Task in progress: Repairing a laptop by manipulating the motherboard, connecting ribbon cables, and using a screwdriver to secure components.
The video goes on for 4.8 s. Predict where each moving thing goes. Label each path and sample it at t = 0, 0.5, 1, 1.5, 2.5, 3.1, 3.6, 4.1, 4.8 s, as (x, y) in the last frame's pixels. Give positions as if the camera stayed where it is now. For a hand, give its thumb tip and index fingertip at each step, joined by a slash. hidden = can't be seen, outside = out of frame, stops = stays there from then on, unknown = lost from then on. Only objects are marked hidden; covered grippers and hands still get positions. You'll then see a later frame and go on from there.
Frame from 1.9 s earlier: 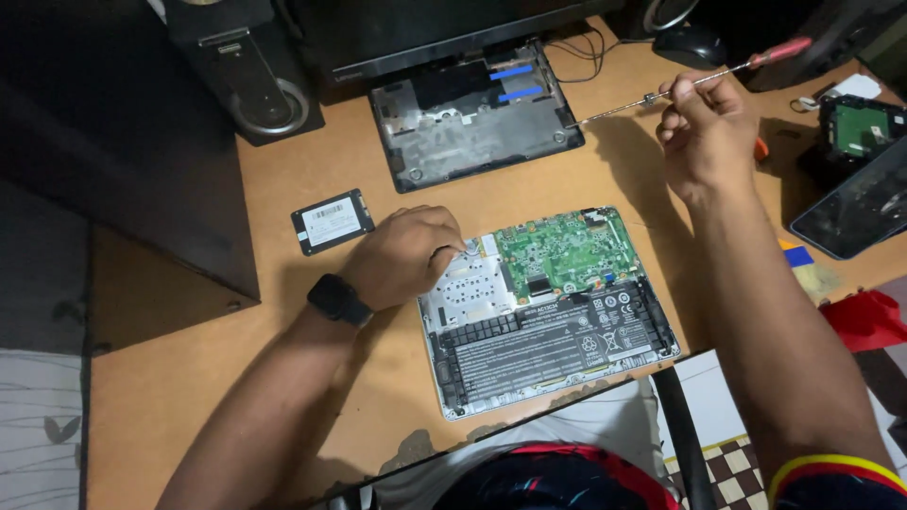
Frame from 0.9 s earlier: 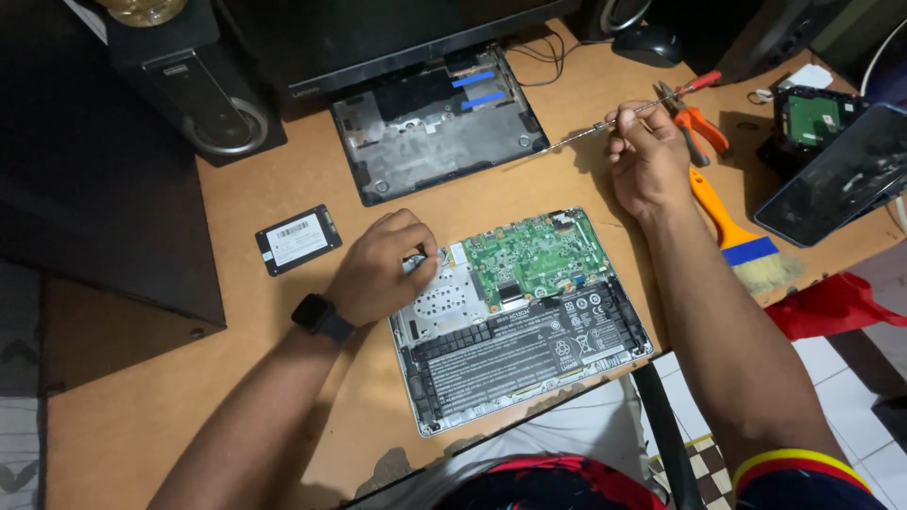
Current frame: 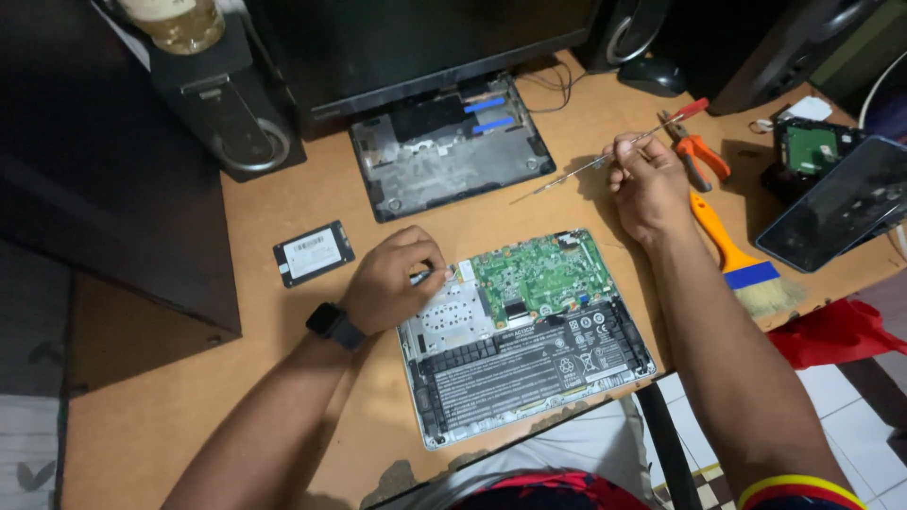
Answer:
left hand: (444, 268)/(438, 274) (442, 266)/(441, 267) (352, 200)/(354, 203) (347, 271)/(365, 283) (351, 278)/(363, 287) (381, 261)/(383, 265) (396, 263)/(430, 283) (415, 279)/(443, 273) (415, 276)/(440, 275)

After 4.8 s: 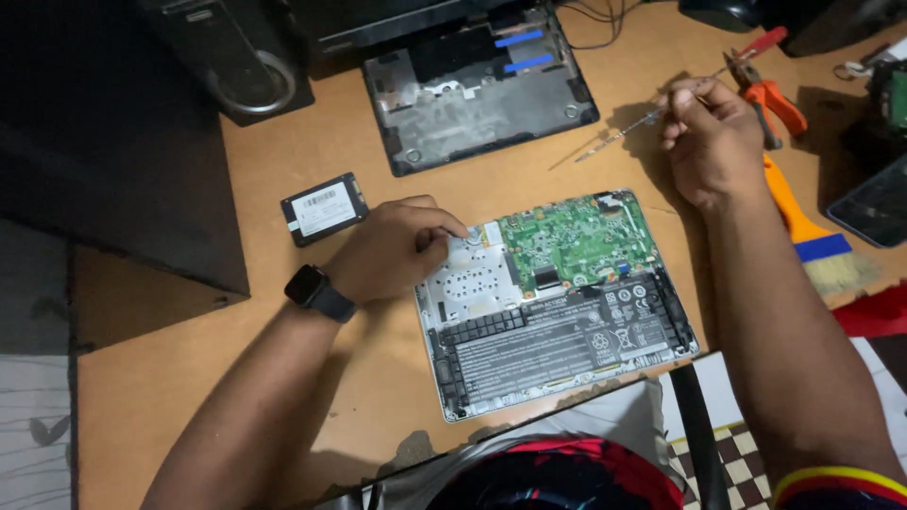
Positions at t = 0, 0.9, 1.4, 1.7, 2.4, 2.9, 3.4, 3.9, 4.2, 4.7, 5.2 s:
long red-handled screwdriver: (672, 102) (668, 102) (663, 109) (665, 109) (662, 113) (660, 114) (658, 114) (658, 114) (658, 109) (668, 103) (657, 109)
left hand: (437, 239)/(464, 238) (436, 212)/(448, 215) (434, 214)/(447, 214) (433, 214)/(449, 212) (426, 220)/(446, 217) (427, 220)/(447, 215) (426, 218)/(448, 215) (431, 220)/(448, 215) (431, 199)/(446, 184) (442, 197)/(456, 180) (453, 207)/(467, 186)
right hand: (675, 95)/(680, 96) (672, 90)/(675, 96) (665, 100)/(667, 102) (664, 101)/(666, 104) (663, 101)/(665, 107) (662, 104)/(663, 106) (660, 103)/(660, 105) (658, 104)/(661, 107) (665, 97)/(672, 98) (668, 96)/(669, 99) (659, 102)/(667, 111)

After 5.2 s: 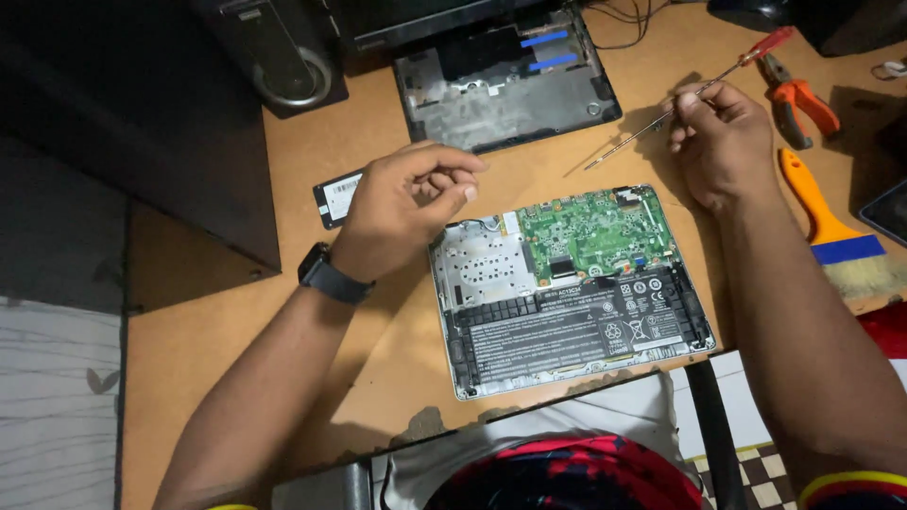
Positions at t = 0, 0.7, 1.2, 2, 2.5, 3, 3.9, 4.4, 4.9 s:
long red-handled screwdriver: (679, 105) (700, 92) (680, 104) (662, 115) (744, 145) (786, 316) (759, 342) (692, 357) (578, 214)
left hand: (470, 188)/(484, 168) (367, 229)/(366, 221) (280, 369)/(305, 378) (356, 397)/(379, 382) (414, 366)/(419, 361) (539, 352)/(509, 298) (537, 355)/(533, 305) (537, 354)/(551, 301) (515, 294)/(539, 253)
right hand: (681, 98)/(689, 106) (708, 79)/(716, 91) (697, 84)/(709, 90) (679, 83)/(693, 108) (727, 135)/(739, 166) (737, 312)/(749, 312) (684, 337)/(697, 340) (603, 362)/(620, 347) (538, 256)/(555, 240)

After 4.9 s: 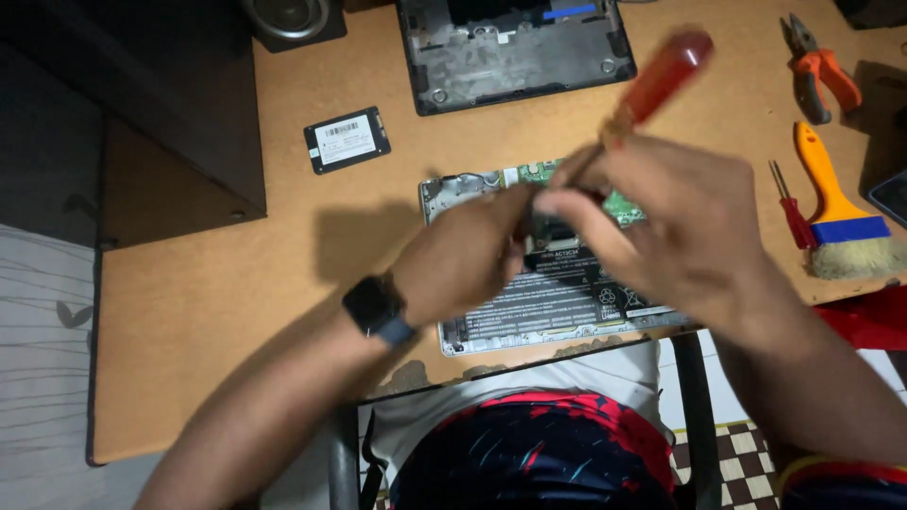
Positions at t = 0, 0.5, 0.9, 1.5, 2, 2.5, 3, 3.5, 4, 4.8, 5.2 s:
long red-handled screwdriver: (592, 159) (566, 80) (570, 80) (565, 88) (577, 89) (582, 91) (577, 94) (572, 93) (580, 94) (779, 177) (779, 191)
left hand: (515, 249)/(543, 206) (526, 184)/(522, 173) (520, 184)/(529, 178) (519, 182)/(523, 184) (540, 183)/(532, 183) (543, 186)/(540, 190) (543, 187)/(543, 191) (533, 177)/(539, 190) (538, 184)/(540, 192) (539, 225)/(547, 166) (530, 212)/(546, 169)
right hand: (545, 203)/(565, 186) (538, 100)/(560, 98) (540, 96)/(561, 96) (534, 107)/(560, 106) (540, 119)/(560, 117) (547, 110)/(568, 102) (546, 115)/(568, 101) (560, 103)/(561, 107) (561, 114)/(563, 106) (775, 167)/(808, 161) (771, 182)/(790, 189)

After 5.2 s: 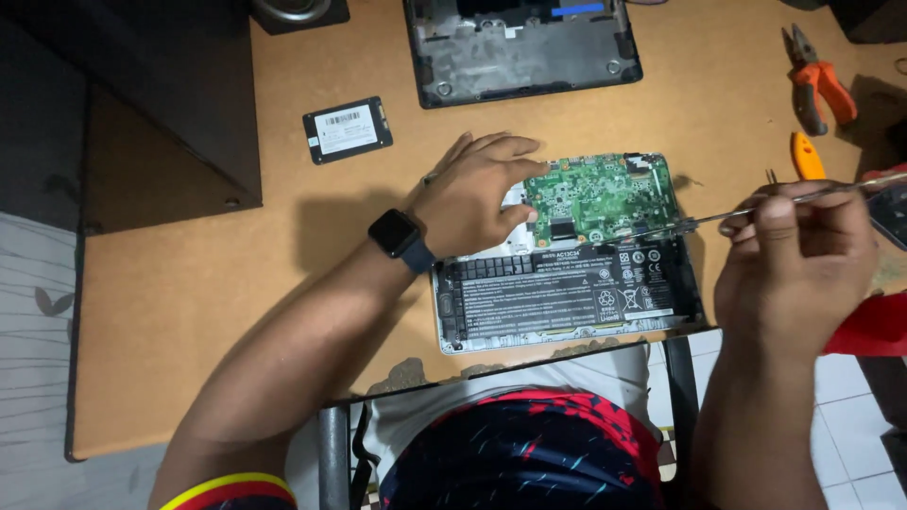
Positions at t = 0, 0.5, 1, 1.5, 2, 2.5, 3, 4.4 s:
long red-handled screwdriver: (779, 204) (752, 208) (688, 200) (666, 196) (661, 197) (648, 193) (643, 195) (584, 153)
left hand: (531, 213)/(549, 170) (496, 223)/(534, 232) (494, 216)/(525, 242) (510, 222)/(519, 230) (493, 213)/(521, 230) (501, 214)/(527, 230) (517, 210)/(528, 226) (534, 209)/(512, 230)
right hand: (772, 194)/(791, 202) (735, 198)/(746, 202) (691, 188)/(699, 193) (684, 182)/(695, 188) (679, 180)/(690, 185) (667, 178)/(678, 180) (657, 175)/(666, 189) (577, 140)/(580, 153)

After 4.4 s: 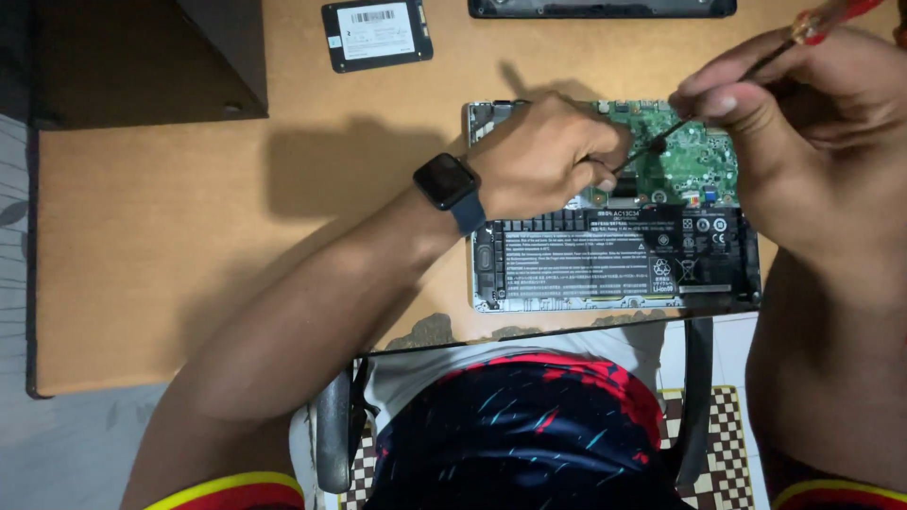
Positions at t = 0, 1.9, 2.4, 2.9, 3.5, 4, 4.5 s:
long red-handled screwdriver: (737, 82) (796, 102) (817, 109) (793, 98) stops
short red screwdriver: (865, 166) (865, 166) (865, 166) (865, 166) (856, 160) (651, 152) (632, 148)
left hand: (597, 158)/(572, 181) (566, 166)/(583, 179) (571, 185)/(572, 196) (553, 182)/(581, 195) (598, 162)/(615, 157) (611, 162)/(628, 176) (596, 161)/(603, 181)
right hand: (700, 70)/(694, 89) (768, 22)/(761, 7) (820, 106)/(821, 93) (864, 94)/(877, 94) (865, 174)/(846, 164) (651, 180)/(657, 160) (632, 171)/(650, 155)

